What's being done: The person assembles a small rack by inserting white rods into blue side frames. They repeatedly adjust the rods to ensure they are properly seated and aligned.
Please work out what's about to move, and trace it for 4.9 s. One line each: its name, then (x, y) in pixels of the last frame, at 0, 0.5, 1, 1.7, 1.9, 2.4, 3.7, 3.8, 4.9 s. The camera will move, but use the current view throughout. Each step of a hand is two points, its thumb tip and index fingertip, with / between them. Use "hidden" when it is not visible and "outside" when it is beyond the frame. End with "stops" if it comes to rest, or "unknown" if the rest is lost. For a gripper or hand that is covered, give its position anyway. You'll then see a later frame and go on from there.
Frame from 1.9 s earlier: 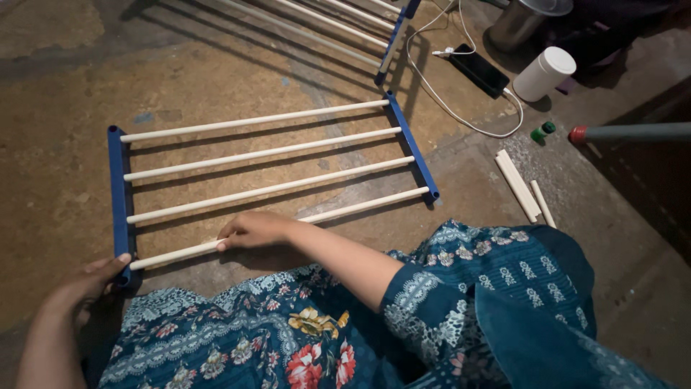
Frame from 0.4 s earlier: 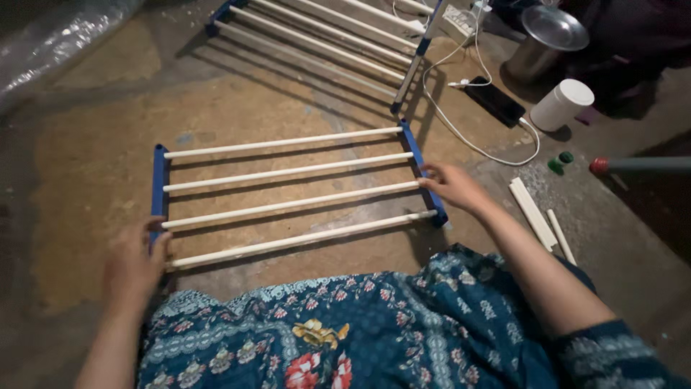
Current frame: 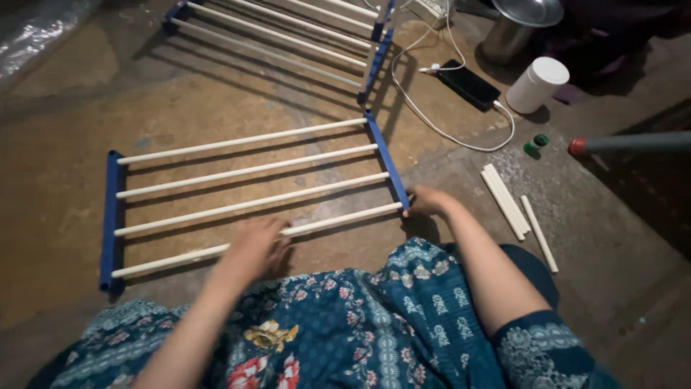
rack shelf with four white rods and blue sides: (254, 186) (248, 184) (247, 186) (268, 179) (267, 184) (255, 181) (246, 181) (246, 180) (257, 182)
left hand: (286, 242)/(287, 224) (382, 209)/(379, 209) (385, 210)/(382, 210) (381, 209)/(379, 208) (386, 214)/(379, 213) (388, 201)/(383, 199) (387, 206)/(383, 202) (387, 206)/(383, 202) (274, 223)/(260, 202)
right hand: (406, 215)/(401, 202) (404, 205)/(400, 203) (401, 208)/(398, 207) (391, 189)/(404, 189) (386, 188)/(394, 195) (388, 154)/(383, 171) (392, 156)/(385, 172) (392, 156)/(383, 172) (379, 174)/(383, 180)

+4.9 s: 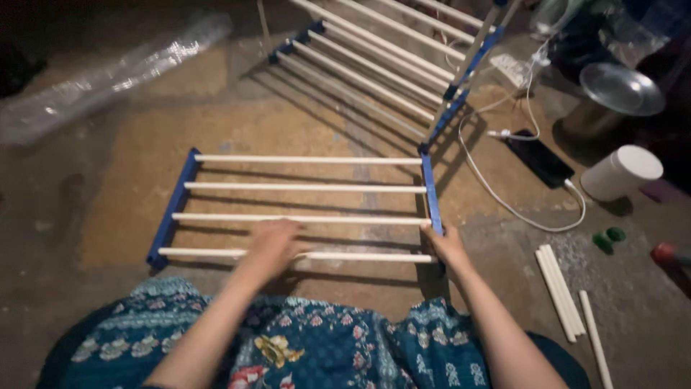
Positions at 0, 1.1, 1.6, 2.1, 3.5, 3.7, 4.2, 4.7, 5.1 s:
rack shelf with four white rods and blue sides: (306, 205) (307, 206) (304, 200) (307, 199) (309, 224) (308, 225) (315, 228) (318, 227) (313, 224)
left hand: (309, 248)/(302, 226) (158, 226)/(171, 243) (153, 224)/(172, 248) (154, 221)/(170, 249) (179, 240)/(166, 239) (179, 241)/(177, 230) (175, 244)/(176, 221) (180, 242)/(172, 242) (182, 240)/(181, 251)
right hand: (423, 224)/(427, 231) (449, 216)/(447, 224) (458, 211)/(455, 227) (457, 211)/(455, 227) (441, 242)/(447, 225) (441, 243)/(445, 223) (443, 245)/(446, 227) (450, 246)/(452, 229) (450, 245)/(452, 247)

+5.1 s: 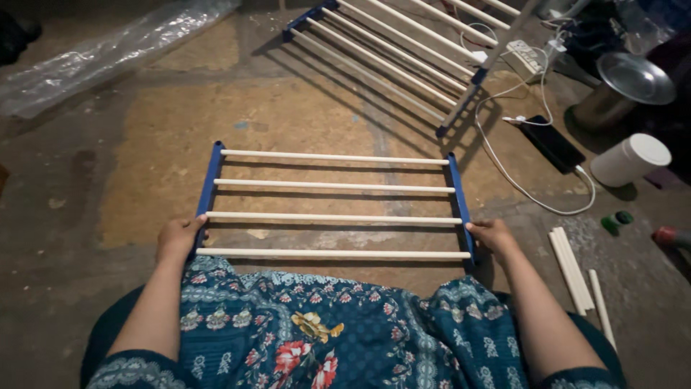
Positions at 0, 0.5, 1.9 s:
rack shelf with four white rods and blue sides: (335, 203) (329, 204) (343, 181)
left hand: (205, 218)/(203, 228) (201, 217)/(199, 224) (194, 187)/(192, 197)
right hand: (467, 226)/(468, 227) (462, 223)/(462, 227) (518, 187)/(517, 184)

